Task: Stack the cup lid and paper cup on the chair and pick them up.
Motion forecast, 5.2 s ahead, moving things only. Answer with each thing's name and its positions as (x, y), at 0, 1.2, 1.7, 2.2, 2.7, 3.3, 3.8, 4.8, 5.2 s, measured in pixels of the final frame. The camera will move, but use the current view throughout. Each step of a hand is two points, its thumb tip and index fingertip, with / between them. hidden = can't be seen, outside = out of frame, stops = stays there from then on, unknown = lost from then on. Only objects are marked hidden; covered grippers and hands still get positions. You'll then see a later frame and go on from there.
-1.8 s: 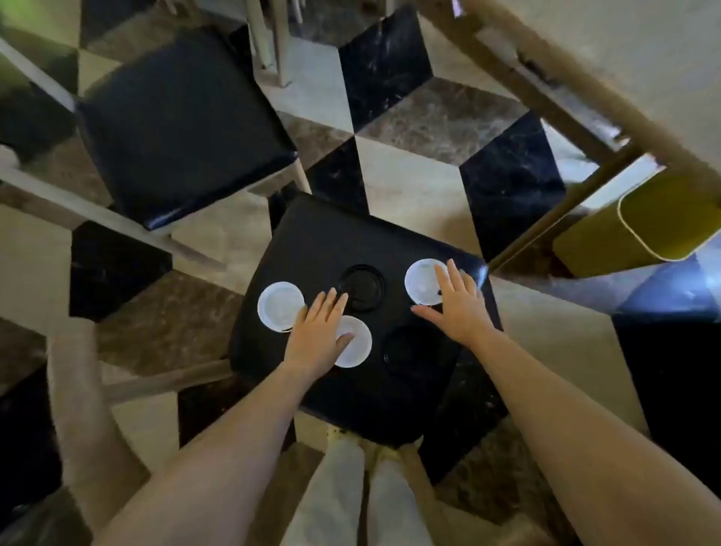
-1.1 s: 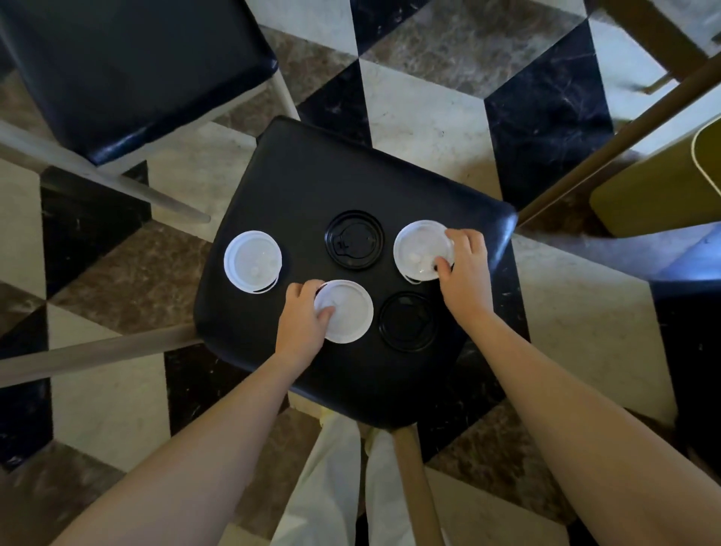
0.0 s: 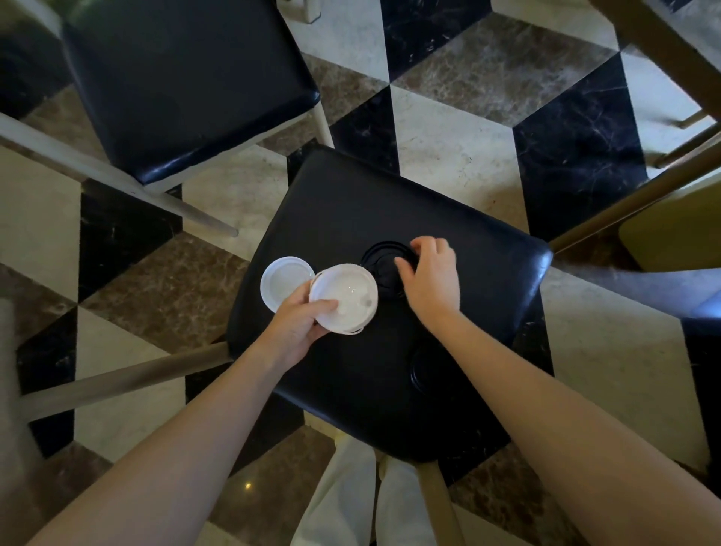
black plastic cup lid: (389, 268) (251, 263) (247, 276) (344, 281) hidden hidden hidden hidden hidden
white plastic cup lid: (287, 284) (287, 287) (320, 281) (358, 248) (430, 272) (391, 302) (434, 331) hidden hidden
black plastic cup lid: (433, 369) (433, 369) (433, 369) (433, 369) (433, 369) (448, 370) (483, 314) (540, 377) (642, 432)
left hand: (340, 302)/(336, 276) (249, 267)/(247, 255) (245, 276)/(243, 263) (327, 242)/(346, 237) (429, 268)/(427, 256) (394, 304)/(392, 287) (421, 275)/(450, 287) (512, 356)/(513, 327) (593, 396)/(600, 354)
right hand: (399, 254)/(414, 241) (298, 247)/(307, 248) (337, 272)/(340, 267) (381, 246)/(386, 241) (458, 269)/(472, 257) (468, 354)/(470, 346) (503, 308)/(509, 303) (530, 374)/(543, 340) (612, 402)/(597, 380)

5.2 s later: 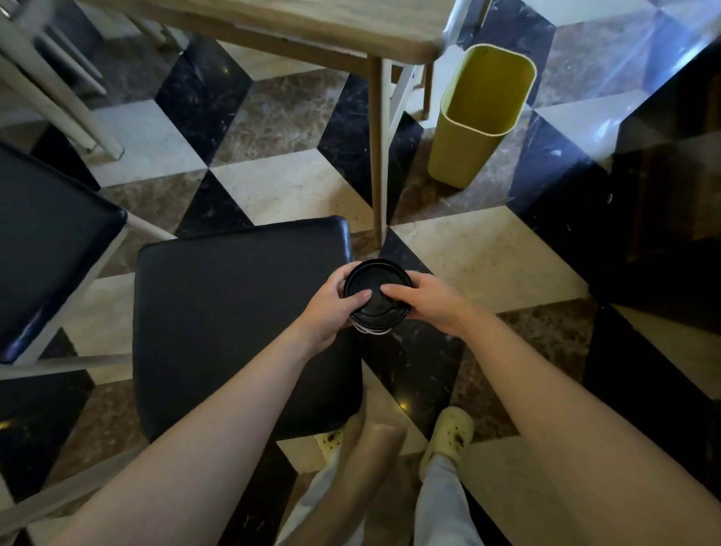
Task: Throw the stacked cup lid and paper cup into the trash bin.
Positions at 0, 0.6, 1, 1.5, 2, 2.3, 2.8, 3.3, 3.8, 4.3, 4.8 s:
black plastic cup lid: (376, 294) (532, 205) (569, 84) (559, 22) (546, 27) (540, 32) (523, 50) (504, 89) (470, 142) (454, 164) (454, 164)
left hand: (370, 292)/(365, 265) (613, 174)/(605, 126) outside outside outside outside outside outside outside outside outside
right hand: (378, 289)/(375, 281) (632, 152)/(603, 144) outside outside outside outside outside outside/(556, 3) (507, 80)/(509, 97) (503, 100)/(515, 98) outside

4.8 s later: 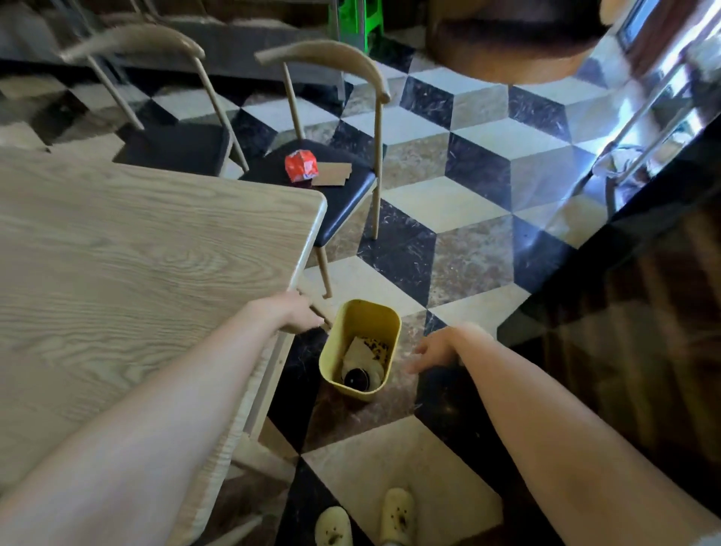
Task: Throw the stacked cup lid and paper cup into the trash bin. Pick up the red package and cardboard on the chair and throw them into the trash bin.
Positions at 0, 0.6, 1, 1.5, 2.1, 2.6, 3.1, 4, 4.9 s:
red plastic package: (301, 165) (301, 165) (301, 165) (301, 165) (301, 165) (301, 165) (301, 165) (306, 181) (290, 191)
brown cardboard piece: (331, 173) (331, 173) (331, 173) (331, 173) (331, 173) (331, 173) (331, 173) (333, 183) (307, 186)
left hand: (322, 318)/(309, 298) (468, 137)/(439, 133) (485, 137)/(472, 106) (450, 125)/(436, 114) (391, 67)/(373, 70) (329, 71)/(307, 71) (308, 112)/(290, 126) (338, 169)/(324, 183) (306, 158)/(300, 159)
right hand: (403, 368)/(417, 351) (551, 161)/(564, 140) (538, 146)/(553, 95) (493, 125)/(489, 103) (426, 55)/(408, 51) (355, 59)/(332, 51) (320, 91)/(298, 98) (298, 161)/(287, 167) (288, 151)/(289, 154)

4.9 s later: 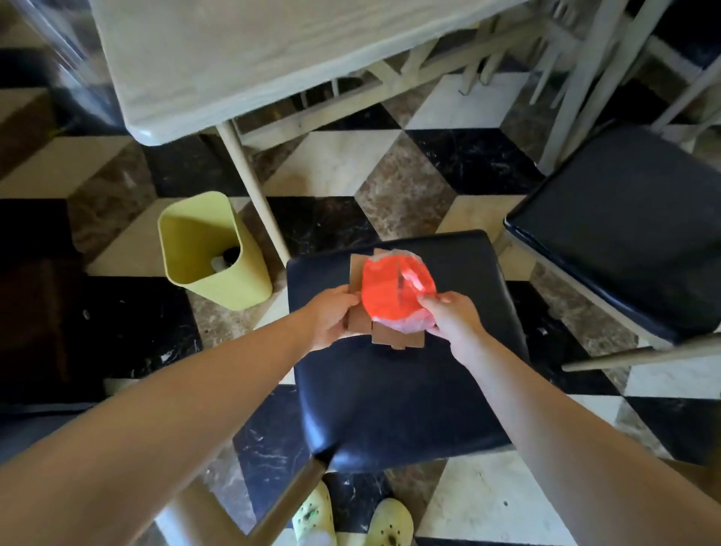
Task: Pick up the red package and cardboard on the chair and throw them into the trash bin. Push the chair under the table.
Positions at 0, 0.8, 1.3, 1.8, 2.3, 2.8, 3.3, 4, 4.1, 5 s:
red plastic package: (398, 290) (220, 264) (135, 232) (189, 240) (226, 252) stops
brown cardboard piece: (381, 315) (223, 262) (167, 253) (207, 260) (219, 274) (219, 274) hidden hidden hidden hidden
wooden chair with black seat: (406, 355) (406, 355) (406, 355) (406, 355) (406, 355) (406, 355) (406, 355) (406, 355) (406, 355) (406, 332)
left hand: (363, 297)/(378, 292) (166, 274)/(168, 266) (61, 224)/(64, 222) (127, 222)/(131, 227) (147, 231)/(159, 242) (132, 234)/(144, 246) (123, 293)/(144, 284) unknown
right hand: (419, 296)/(422, 302) (179, 238)/(205, 232) (39, 107)/(45, 93) (95, 81)/(113, 53) (109, 89)/(110, 51) (115, 98)/(114, 60) (157, 265)/(169, 209) unknown

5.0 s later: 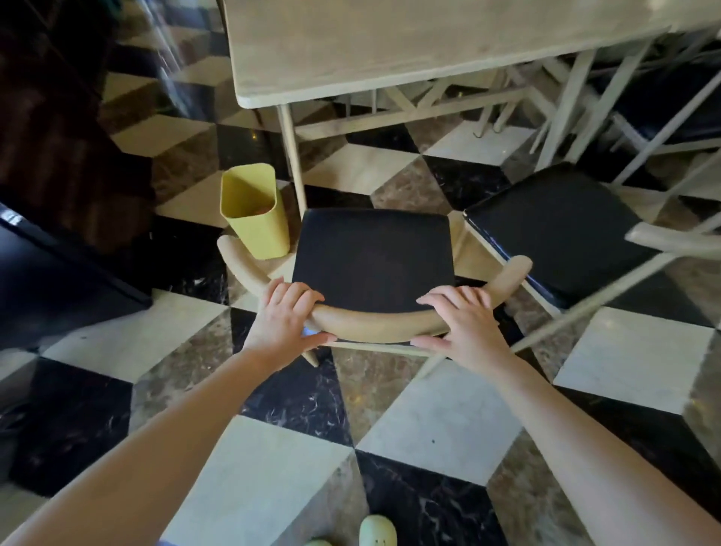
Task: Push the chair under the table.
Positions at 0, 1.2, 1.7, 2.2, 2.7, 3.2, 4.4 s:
wooden chair with black seat: (374, 268) (374, 246) (376, 218) (378, 219) (380, 222) (384, 225) (371, 184)
left hand: (338, 335)/(317, 303) (330, 267)/(324, 247) (343, 166)/(333, 148) (366, 192)/(354, 179) (374, 216)/(361, 203) (381, 233)/(370, 217) (364, 171)/(353, 157)
right hand: (409, 336)/(419, 304) (421, 270)/(427, 250) (426, 164)/(432, 147) (446, 186)/(449, 169) (453, 208)/(457, 195) (461, 230)/(465, 217) (430, 162)/(432, 146)

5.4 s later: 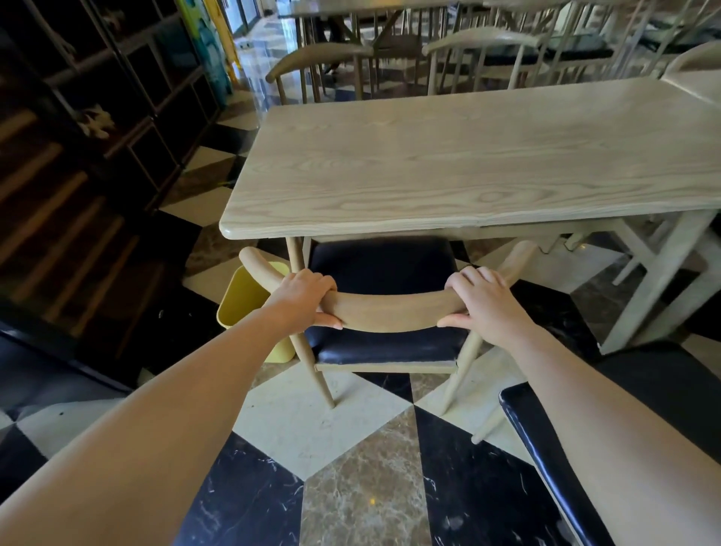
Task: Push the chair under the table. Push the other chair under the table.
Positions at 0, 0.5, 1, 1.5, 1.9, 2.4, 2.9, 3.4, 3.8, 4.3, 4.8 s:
wooden chair with black seat: (636, 422) (636, 422) (636, 422) (636, 422) (636, 422) (636, 422) (636, 422) (637, 452) (631, 425) (593, 340) (576, 297)
left hand: (344, 322)/(335, 291) (370, 354)/(354, 299) outside unknown
right hand: (437, 319)/(448, 288) (438, 356)/(466, 296) unknown

